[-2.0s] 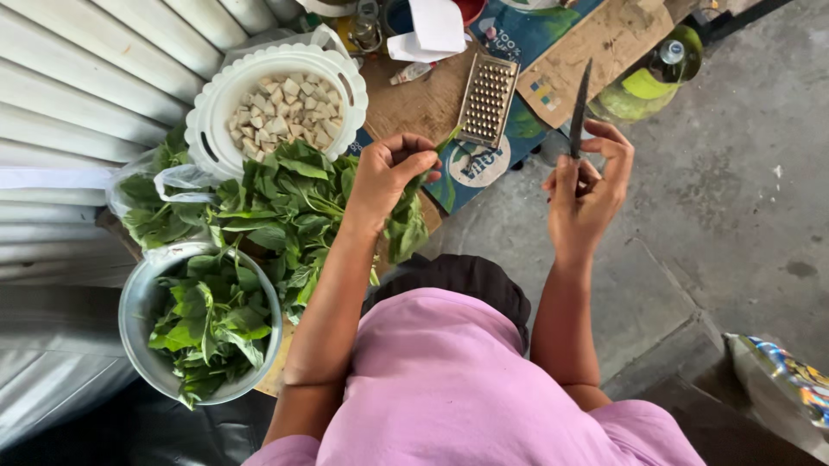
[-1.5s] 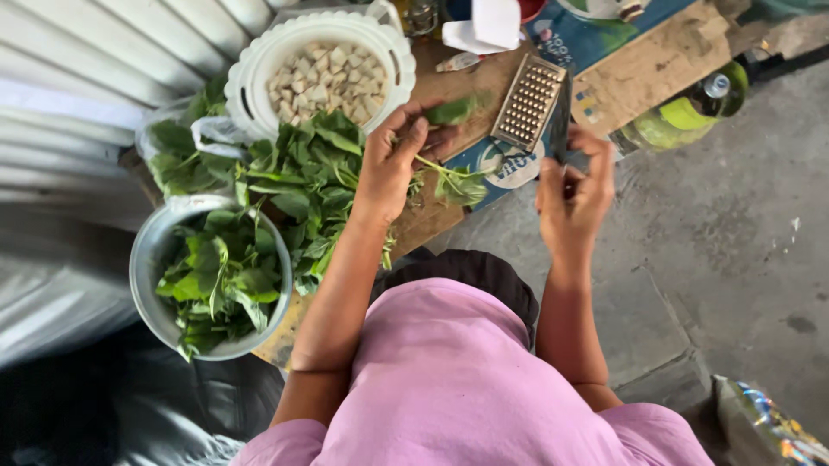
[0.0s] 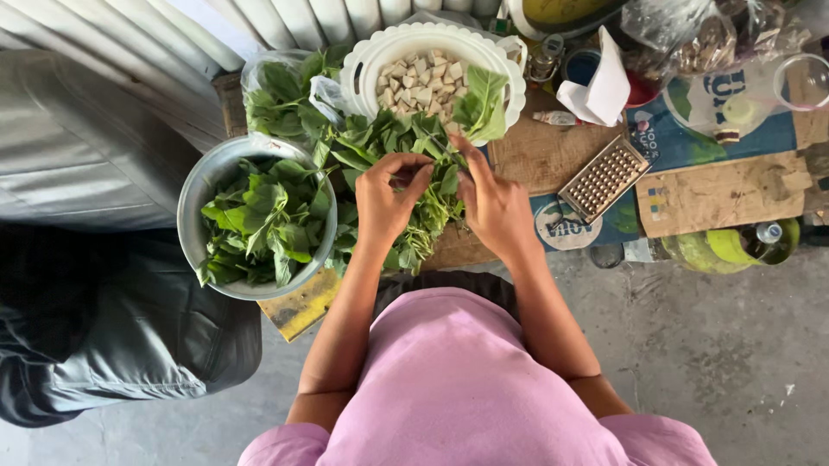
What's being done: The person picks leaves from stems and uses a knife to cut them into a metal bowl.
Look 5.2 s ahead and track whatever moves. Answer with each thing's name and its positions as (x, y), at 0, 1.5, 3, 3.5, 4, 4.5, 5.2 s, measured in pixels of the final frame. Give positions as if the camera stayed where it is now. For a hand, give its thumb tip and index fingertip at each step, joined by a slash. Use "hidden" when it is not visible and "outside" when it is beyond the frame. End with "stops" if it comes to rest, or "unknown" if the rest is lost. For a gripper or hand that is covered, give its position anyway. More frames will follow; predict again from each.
dark-handled kitchen knife: hidden (280, 201) (478, 191) (425, 178) (322, 187) (267, 191) (246, 202)
leafy green stem: (469, 123) (246, 222) hidden hidden hidden hidden hidden
leafy green stem: hidden hidden (415, 161) (369, 196) (281, 209) (241, 214) (237, 227)
left hand: (427, 168)/(425, 160) (252, 244)/(248, 238) (352, 187)/(351, 177) (307, 179)/(305, 173) (282, 220)/(275, 216) (243, 225)/(224, 230) (244, 232)/(222, 232)
right hand: (462, 178)/(460, 134) (273, 229)/(268, 221) (459, 185)/(466, 175) (407, 192)/(403, 182) (318, 208)/(308, 200) (272, 205)/(262, 193) (260, 223)/(254, 204)

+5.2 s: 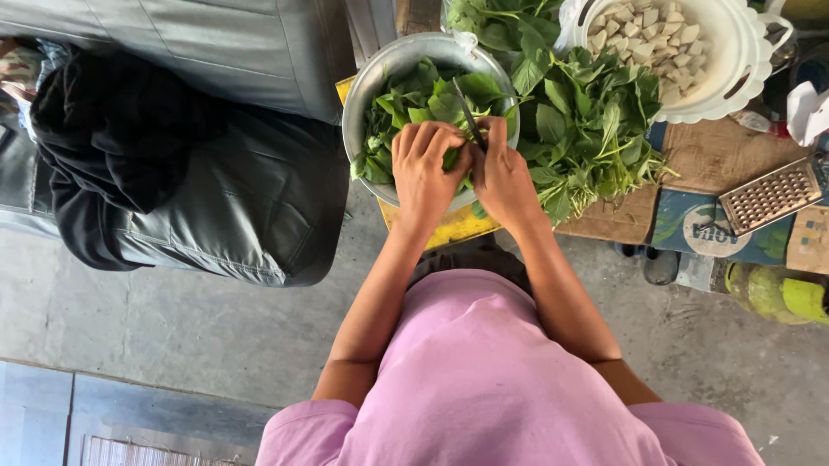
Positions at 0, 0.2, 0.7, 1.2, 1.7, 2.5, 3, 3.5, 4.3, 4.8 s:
dark-handled kitchen knife: (471, 122) (467, 122) (495, 115) (499, 140) (508, 155) hidden hidden (673, 151) (693, 165) outside
long green stem with broad leaves: hidden hidden hidden hidden hidden hidden hidden (639, 144) (726, 126) (814, 138)
left hand: (465, 152)/(456, 144) (464, 153)/(454, 145) (439, 140)/(430, 140) (416, 144)/(414, 138) (449, 146)/(446, 127) (624, 171)/(631, 158) (607, 153)/(600, 152) (625, 154)/(622, 150) (709, 131)/(708, 126) (795, 125)/(787, 120)
right hand: (475, 148)/(480, 126) (471, 148)/(479, 128) (487, 133)/(508, 116) (488, 156)/(504, 120) (504, 185)/(527, 136) (680, 203)/(686, 206) (684, 173)/(684, 168) (657, 178)/(665, 163) (669, 184)/(677, 174) outside

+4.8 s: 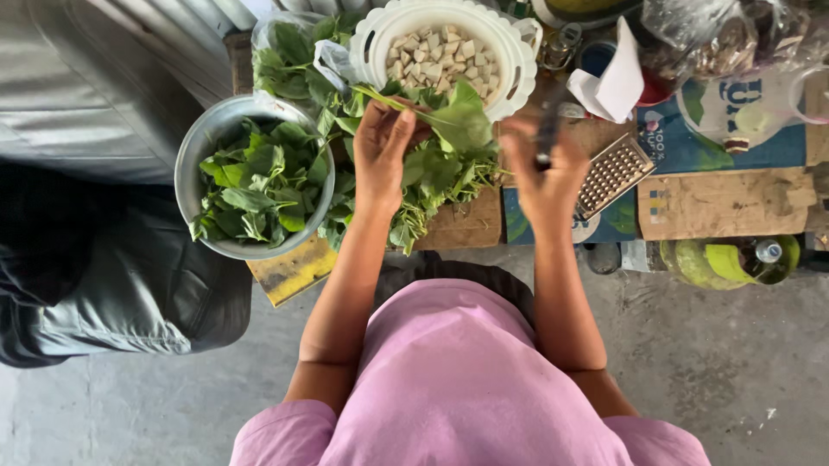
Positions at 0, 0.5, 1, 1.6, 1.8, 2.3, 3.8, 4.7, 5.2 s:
dark-handled kitchen knife: (548, 129) (517, 135) (459, 135) (352, 103) (367, 74) (312, 101) hidden (252, 166) (259, 166)
long green stem with broad leaves: (438, 119) (458, 155) (414, 168) (333, 185) (307, 178) (230, 175) (197, 191) (219, 204) (212, 203)
left hand: (406, 113)/(409, 108) (449, 120)/(446, 114) (404, 155)/(400, 138) (348, 198)/(329, 184) (312, 210)/(293, 201) (146, 224)/(159, 219) (192, 205)/(181, 206) (206, 207)/(198, 199) (166, 200)/(158, 193)
right hand: (507, 134)/(512, 125) (485, 148)/(487, 137) (437, 160)/(441, 140) (332, 139)/(343, 142) (331, 100)/(343, 104) (275, 120)/(286, 125) (230, 201)/(209, 173) (237, 186)/(237, 182) (246, 183)/(249, 182)

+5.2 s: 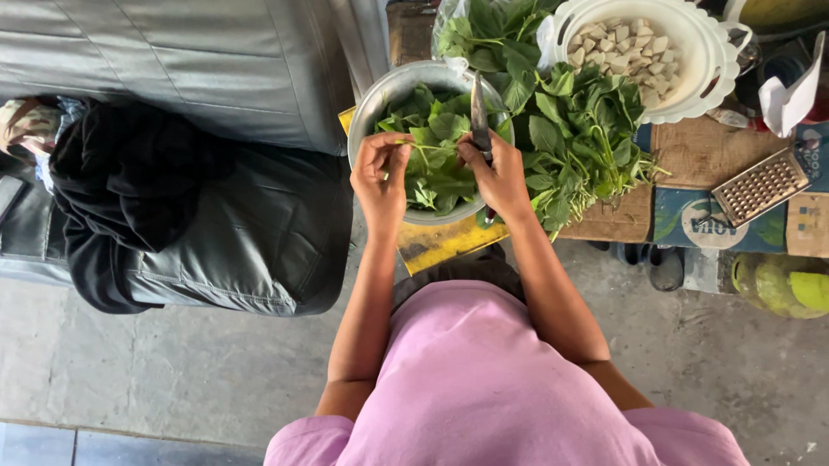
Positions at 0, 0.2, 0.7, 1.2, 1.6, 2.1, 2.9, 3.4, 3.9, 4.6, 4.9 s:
dark-handled kitchen knife: (481, 129) (491, 129) (536, 125) (521, 133) (540, 130) (502, 134) (440, 141) hidden hidden (522, 96) (533, 119)
long green stem with broad leaves: (434, 158) (422, 155) (338, 169) (451, 195) (466, 195) (450, 170) (425, 163) (430, 152) (427, 151) (301, 126) (415, 144)
left hand: (405, 146)/(398, 139) (374, 141)/(367, 138) (300, 152)/(288, 150) (437, 158)/(432, 148) (453, 175)/(446, 154) (415, 155)/(402, 155) (418, 164)/(406, 155) (413, 158)/(403, 154) (416, 159)/(409, 158) (349, 141)/(341, 137) (424, 176)/(417, 163)
right hand: (463, 145)/(461, 144) (470, 143)/(469, 145) (515, 133)/(512, 134) (501, 145)/(501, 151) (519, 140)/(513, 151) (504, 163)/(522, 136) (448, 171)/(449, 143) (444, 173)/(442, 141) (444, 167)/(446, 144) (510, 113)/(535, 95) (504, 156)/(519, 130)

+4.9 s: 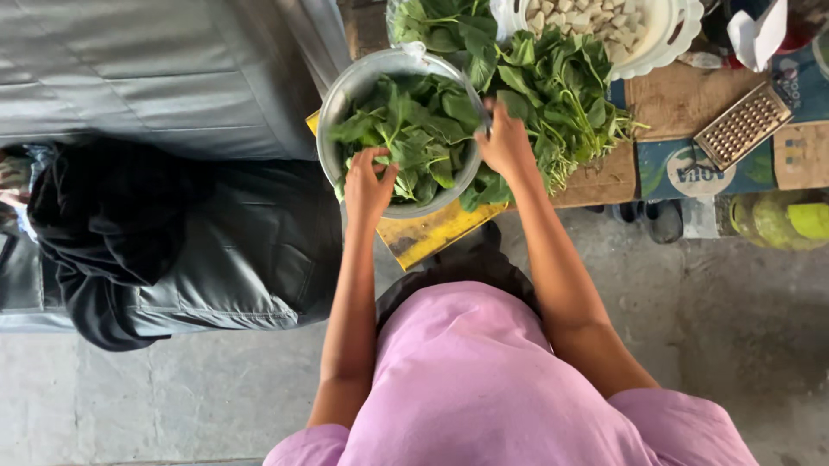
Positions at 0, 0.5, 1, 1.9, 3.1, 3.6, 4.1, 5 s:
dark-handled kitchen knife: (496, 93) (521, 130) (521, 141) (701, 129) (601, 122) (602, 122) (651, 115) (697, 112)
single narrow green leaf: hidden (464, 102) (451, 140) (665, 99) stops
leafy green stem: hidden hidden hidden hidden hidden hidden (612, 109) (628, 84)
left hand: (397, 167)/(388, 156) (433, 160)/(436, 150) (488, 155)/(484, 147) (570, 142)/(575, 124) (561, 106)/(560, 102) (565, 116)/(555, 112) (568, 132)/(553, 115) (628, 116)/(616, 115)
right hand: (478, 134)/(489, 105) (498, 141)/(496, 143) (500, 161)/(502, 165) (679, 124)/(681, 122) (591, 153)/(610, 149) (593, 149)/(612, 135) (627, 131)/(629, 118) (657, 127)/(652, 119)

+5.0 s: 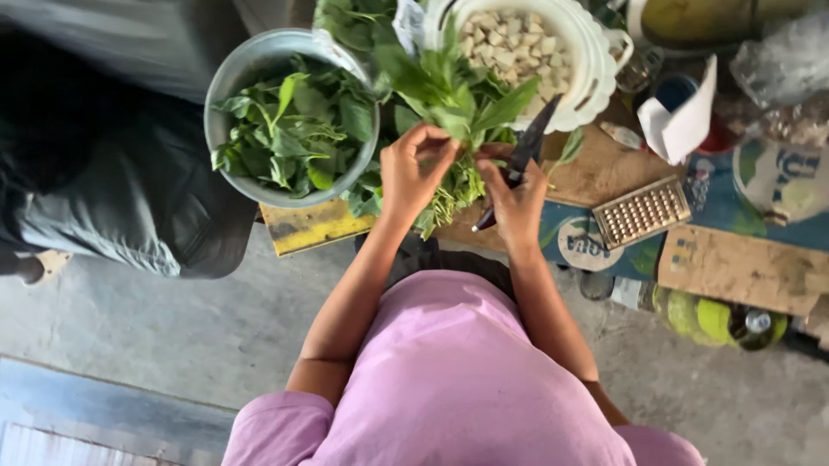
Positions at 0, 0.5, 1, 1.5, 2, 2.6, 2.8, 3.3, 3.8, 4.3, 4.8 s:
dark-handled kitchen knife: (522, 155) (413, 118) hidden hidden hidden hidden hidden (324, 100) (232, 102) hidden hidden
leafy green stem: (460, 110) (380, 89) (321, 99) (262, 95) (267, 112) (281, 122) (268, 115) (209, 67) (227, 78) (241, 87) (246, 106)
left hand: (455, 143)/(447, 139) (369, 130)/(365, 123) (304, 127)/(304, 117) (238, 117)/(240, 112) (245, 131)/(248, 128) (265, 148)/(267, 146) (253, 143)/(256, 139) (193, 114)/(198, 111) (196, 118)/(201, 113) (212, 129)/(218, 123) (234, 140)/(237, 134)
right hand: (483, 161)/(484, 152) (415, 135)/(412, 103) (338, 122)/(318, 87) (280, 129)/(269, 99) (290, 146)/(286, 117) (297, 132)/(308, 119) (297, 124)/(306, 108) (322, 118)/(333, 109) (237, 113)/(224, 82) (247, 129)/(230, 100) (264, 124)/(263, 106)

